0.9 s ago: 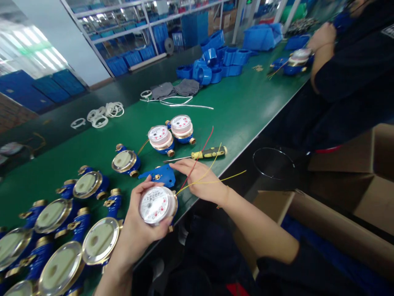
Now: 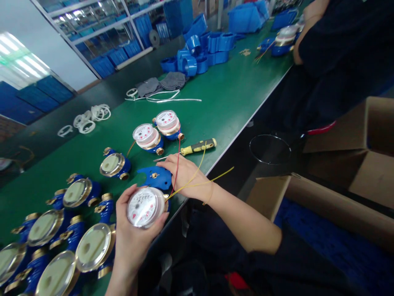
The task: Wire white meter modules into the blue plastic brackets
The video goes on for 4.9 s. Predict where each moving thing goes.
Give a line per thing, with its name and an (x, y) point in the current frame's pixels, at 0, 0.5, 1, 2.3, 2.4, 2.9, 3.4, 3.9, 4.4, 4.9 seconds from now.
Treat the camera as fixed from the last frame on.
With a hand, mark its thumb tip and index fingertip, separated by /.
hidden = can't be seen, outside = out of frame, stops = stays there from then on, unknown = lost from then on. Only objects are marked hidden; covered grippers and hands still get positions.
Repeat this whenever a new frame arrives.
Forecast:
white dial meter module with wires: (145, 207) (143, 206) (145, 206) (142, 206) (142, 206) (143, 206) (145, 206) (147, 205) (151, 203) (154, 200)
blue plastic bracket on meter body: (157, 177) (167, 180) (164, 176) (175, 187) (175, 187) (175, 187) (171, 181) (165, 176) (163, 176) (133, 186)
left hand: (165, 209)/(136, 187) (163, 216)/(123, 183) (159, 218)/(133, 172) (162, 205)/(129, 187) (162, 203)/(129, 188) (162, 200)/(130, 192) (163, 205)/(128, 193) (161, 210)/(128, 189) (162, 209)/(136, 187) (155, 216)/(140, 199)
right hand: (165, 173)/(157, 166) (185, 181)/(169, 167) (180, 181)/(158, 166) (188, 195)/(177, 173) (187, 195)/(177, 172) (183, 193)/(177, 173) (183, 186)/(169, 167) (160, 182)/(165, 162) (156, 183)/(161, 167) (150, 174)/(154, 163)

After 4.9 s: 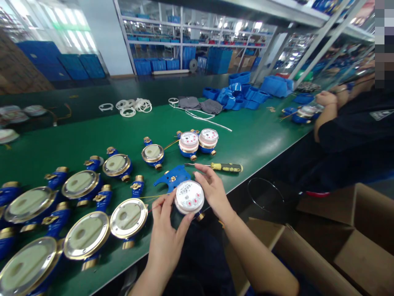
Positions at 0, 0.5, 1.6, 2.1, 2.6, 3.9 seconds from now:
white dial meter module with wires: (189, 197) (189, 196) (188, 195) (187, 191) (185, 189) (189, 192)
blue plastic bracket on meter body: (174, 178) (177, 175) (176, 174) (174, 169) (172, 170) (174, 173)
left hand: (187, 210)/(176, 191) (191, 211)/(180, 186) (191, 211)/(180, 181) (190, 204)/(180, 177) (167, 187)/(170, 177) (170, 189)/(176, 181)
right hand: (195, 174)/(195, 166) (195, 214)/(191, 184) (194, 213)/(186, 181) (191, 207)/(183, 175) (192, 174)/(186, 171) (196, 178)/(193, 170)

